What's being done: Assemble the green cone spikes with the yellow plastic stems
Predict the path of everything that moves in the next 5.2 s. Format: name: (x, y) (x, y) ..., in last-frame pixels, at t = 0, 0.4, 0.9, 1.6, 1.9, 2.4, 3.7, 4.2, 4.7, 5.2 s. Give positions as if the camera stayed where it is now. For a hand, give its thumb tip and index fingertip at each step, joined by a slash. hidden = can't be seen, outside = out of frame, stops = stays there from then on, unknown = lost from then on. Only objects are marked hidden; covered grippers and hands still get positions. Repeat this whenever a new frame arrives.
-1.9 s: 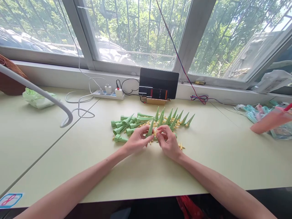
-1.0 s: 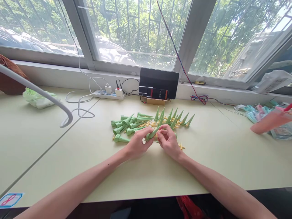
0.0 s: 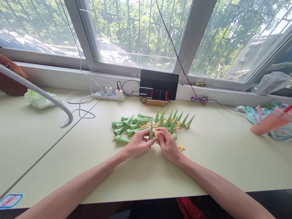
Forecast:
green cone spike: (151, 132) (151, 133) (152, 136) (152, 136) (150, 132) (152, 133) (152, 136) (152, 135) (153, 139) (157, 144)
left hand: (158, 139)/(158, 138) (156, 139)/(156, 139) (155, 139)/(155, 140) (155, 140)/(155, 141) (159, 139)/(158, 137) (158, 140)/(157, 139) (157, 140)/(156, 141) (157, 140)/(157, 140) (155, 141)/(158, 142) (153, 143)/(161, 144)

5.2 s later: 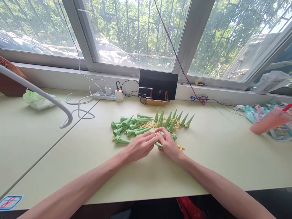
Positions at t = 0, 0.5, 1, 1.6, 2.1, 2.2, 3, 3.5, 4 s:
green cone spike: (157, 144) (152, 134) (152, 136) (155, 141) (157, 142) (157, 142) (152, 134) (148, 138) (147, 137)
left hand: (153, 143)/(160, 144) (157, 140)/(157, 140) (156, 141)/(155, 141) (153, 142)/(160, 141) (152, 142)/(159, 143) (152, 142)/(159, 143) (156, 138)/(155, 139) (156, 137)/(158, 136) (156, 139)/(158, 137)

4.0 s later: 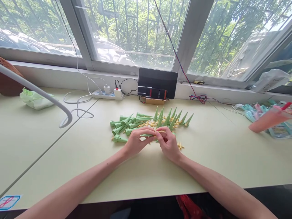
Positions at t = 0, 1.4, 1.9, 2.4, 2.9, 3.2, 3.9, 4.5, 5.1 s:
green cone spike: (146, 136) (146, 134) (146, 134) (147, 135) (146, 138) (147, 140) (149, 141) (150, 132) (155, 135)

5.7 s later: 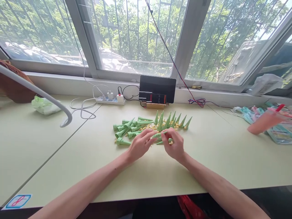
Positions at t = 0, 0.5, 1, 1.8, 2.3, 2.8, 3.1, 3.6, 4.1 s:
green cone spike: (157, 136) (181, 126) (179, 129) (179, 126) stops
green cone spike: hidden (159, 138) (159, 138) (159, 138) (156, 139) (155, 139) (156, 137) (159, 132) (157, 133)
left hand: (155, 139)/(159, 134) (149, 133)/(149, 136) (150, 134)/(153, 130) (150, 134)/(153, 133) (150, 134)/(153, 135) (151, 135)/(153, 135) (151, 134)/(153, 135) (154, 137)/(154, 139) (156, 140)/(157, 134)
right hand: (164, 134)/(163, 135) (185, 119)/(186, 124) (181, 124)/(185, 127) (181, 120)/(181, 123) (159, 140)/(154, 139) (158, 139)/(155, 140) (159, 137)/(155, 138) (161, 133)/(160, 131) (160, 135)/(162, 129)

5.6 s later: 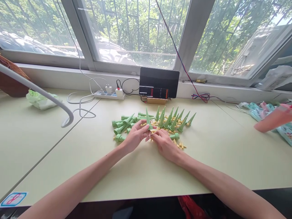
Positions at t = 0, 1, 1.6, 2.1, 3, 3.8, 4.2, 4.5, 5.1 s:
green cone spike: (149, 122) (155, 128) (154, 129) (153, 128) (151, 127) (152, 128) (153, 129) (152, 132) (153, 138)
yellow plastic stem: (152, 139) (161, 129) (161, 129) (158, 131) (156, 133) (156, 133) (156, 133) (156, 132) (157, 135)
left hand: (150, 125)/(149, 124) (153, 129)/(156, 127) (154, 130)/(157, 129) (156, 133)/(159, 134) (156, 132)/(156, 134) (156, 134)/(155, 137) (155, 133)/(155, 136) (154, 134)/(156, 132) (150, 136)/(158, 136)
right hand: (155, 138)/(149, 141) (164, 130)/(161, 128) (163, 130)/(160, 129) (161, 131)/(159, 130) (156, 135)/(155, 131) (156, 135)/(155, 139) (157, 134)/(156, 140) (158, 133)/(158, 139) (159, 133)/(160, 141)

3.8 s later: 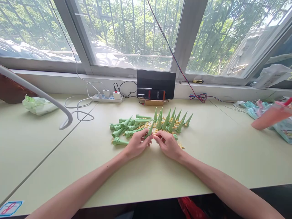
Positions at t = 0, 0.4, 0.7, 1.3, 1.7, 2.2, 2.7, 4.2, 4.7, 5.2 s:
green cone spike: (151, 130) (151, 131) (150, 134) (152, 140) (152, 140) (149, 135) (152, 139) (150, 135) (149, 133) (150, 137)
left hand: (155, 136)/(154, 139) (154, 135)/(153, 138) (153, 136)/(155, 134) (148, 138)/(156, 138) (150, 139)/(156, 137) (152, 136)/(154, 135) (152, 140)/(157, 139) stops
right hand: (155, 137)/(154, 141) (156, 136)/(154, 141) (156, 134)/(157, 141) (157, 135)/(158, 143) (157, 134)/(160, 144) (155, 136)/(154, 135) (157, 133)/(161, 142) (157, 135)/(156, 140) (156, 135)/(157, 140) (157, 136)/(159, 144)

